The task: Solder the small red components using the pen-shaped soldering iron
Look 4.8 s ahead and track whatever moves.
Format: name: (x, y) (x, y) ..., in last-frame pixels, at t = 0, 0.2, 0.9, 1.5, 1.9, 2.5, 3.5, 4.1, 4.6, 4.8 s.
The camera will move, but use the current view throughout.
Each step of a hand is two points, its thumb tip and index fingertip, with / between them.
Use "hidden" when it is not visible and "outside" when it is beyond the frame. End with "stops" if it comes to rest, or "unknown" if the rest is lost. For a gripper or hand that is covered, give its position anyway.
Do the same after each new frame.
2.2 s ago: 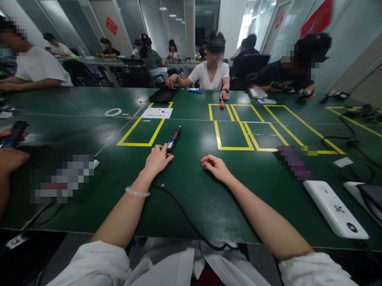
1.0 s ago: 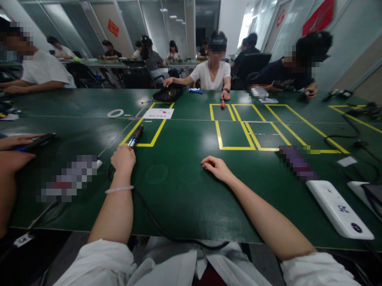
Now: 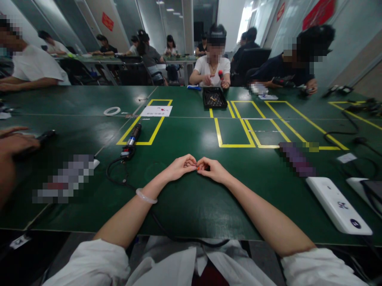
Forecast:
black and blue pen-shaped soldering iron: (132, 141) (132, 141) (132, 141) (132, 141) (132, 141) (130, 140) (186, 149) (190, 151) stops
left hand: (198, 169)/(197, 164) (198, 169)/(197, 165) (197, 167)/(198, 164) (197, 166)/(198, 164) (151, 143)/(141, 134) (136, 151)/(127, 146) (189, 165)/(185, 151) (196, 169)/(192, 155) stops

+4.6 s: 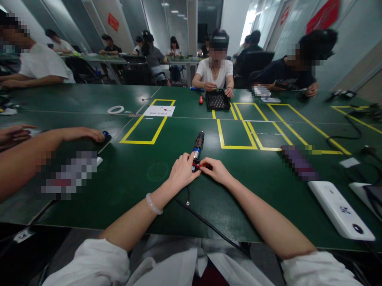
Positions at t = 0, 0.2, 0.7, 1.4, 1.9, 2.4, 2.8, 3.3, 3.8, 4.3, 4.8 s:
black and blue pen-shaped soldering iron: (197, 150) (198, 150) (200, 150) (201, 149) (182, 140) (142, 137) stops
small red component: (197, 167) (198, 166) (198, 165) (198, 164) hidden hidden hidden (166, 145) (199, 167) stops
left hand: (199, 170)/(196, 155) (201, 170)/(197, 155) (202, 169)/(197, 154) (201, 167)/(197, 152) (183, 154)/(176, 143) (145, 149)/(137, 144) (144, 151)/(139, 147) (168, 147)/(169, 146) (199, 169)/(204, 155) (200, 169)/(202, 163) (201, 169)/(202, 161)
right hand: (200, 168)/(200, 168) (201, 167)/(200, 168) (202, 167)/(201, 167) (202, 165)/(201, 165) (206, 162)/(205, 163) (206, 163)/(204, 164) (205, 163)/(204, 164) (205, 163)/(203, 165) (201, 171)/(197, 167) (201, 169)/(200, 166) (202, 166)/(203, 166)

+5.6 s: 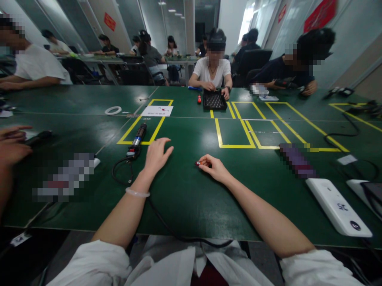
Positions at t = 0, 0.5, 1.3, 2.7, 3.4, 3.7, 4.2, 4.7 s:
black and blue pen-shaped soldering iron: (138, 140) (137, 139) (175, 143) (195, 151) (196, 149) (188, 144) (149, 138) (141, 138)
left hand: (172, 149)/(170, 142) (142, 152)/(134, 146) (178, 160)/(174, 147) (196, 171)/(196, 155) (197, 166)/(194, 152) (188, 161)/(185, 147) (152, 150)/(145, 141) (143, 150)/(137, 143)

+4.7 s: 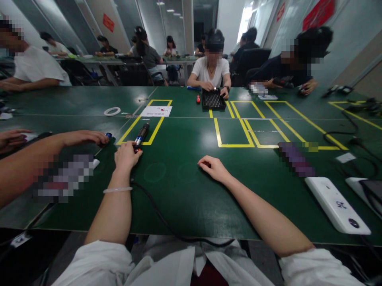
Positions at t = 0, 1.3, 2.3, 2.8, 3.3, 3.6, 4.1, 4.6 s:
left hand: (142, 150)/(136, 144) (195, 167)/(200, 155) (196, 165)/(196, 165) (196, 167)/(197, 165) (195, 165)/(196, 164) (170, 149)/(169, 143) (143, 150)/(134, 144) (148, 151)/(141, 147)

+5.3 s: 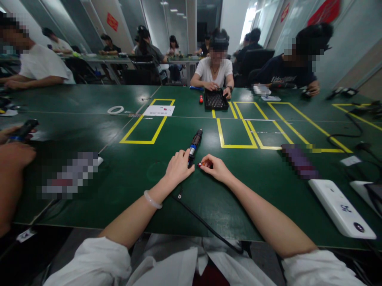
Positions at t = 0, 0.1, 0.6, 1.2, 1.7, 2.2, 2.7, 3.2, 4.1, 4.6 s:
black and blue pen-shaped soldering iron: (193, 148) (196, 149) (198, 150) (199, 150) (199, 150) (200, 149) (186, 142) (148, 138) (145, 137) (144, 139)
small red component: (200, 164) (200, 164) (198, 166) (197, 166) hidden hidden hidden hidden (138, 146) (192, 159)
left hand: (193, 165)/(190, 151) (194, 167)/(193, 152) (196, 169)/(196, 153) (199, 170)/(196, 154) (200, 170)/(197, 153) (198, 167)/(196, 152) (185, 158)/(181, 145) (150, 150)/(144, 140) (143, 147)/(140, 148) (193, 162)/(196, 158)

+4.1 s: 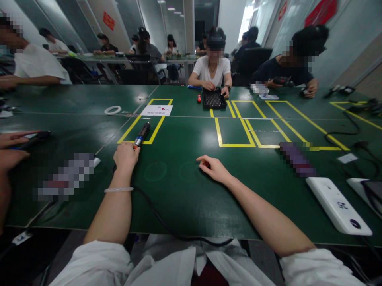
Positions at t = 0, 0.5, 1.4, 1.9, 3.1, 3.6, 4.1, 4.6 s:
black and blue pen-shaped soldering iron: (141, 137) (139, 139) (139, 139) (139, 139) (139, 139) (139, 138) (147, 140) (181, 146)
small red component: (135, 146) (189, 159) (197, 165) stops
left hand: (140, 147)/(137, 148) (190, 162)/(193, 157) (197, 167)/(198, 164) (197, 167)/(198, 165) (149, 146)/(139, 138) (142, 151)/(134, 143) (154, 153)/(146, 145) (184, 164)/(182, 148)

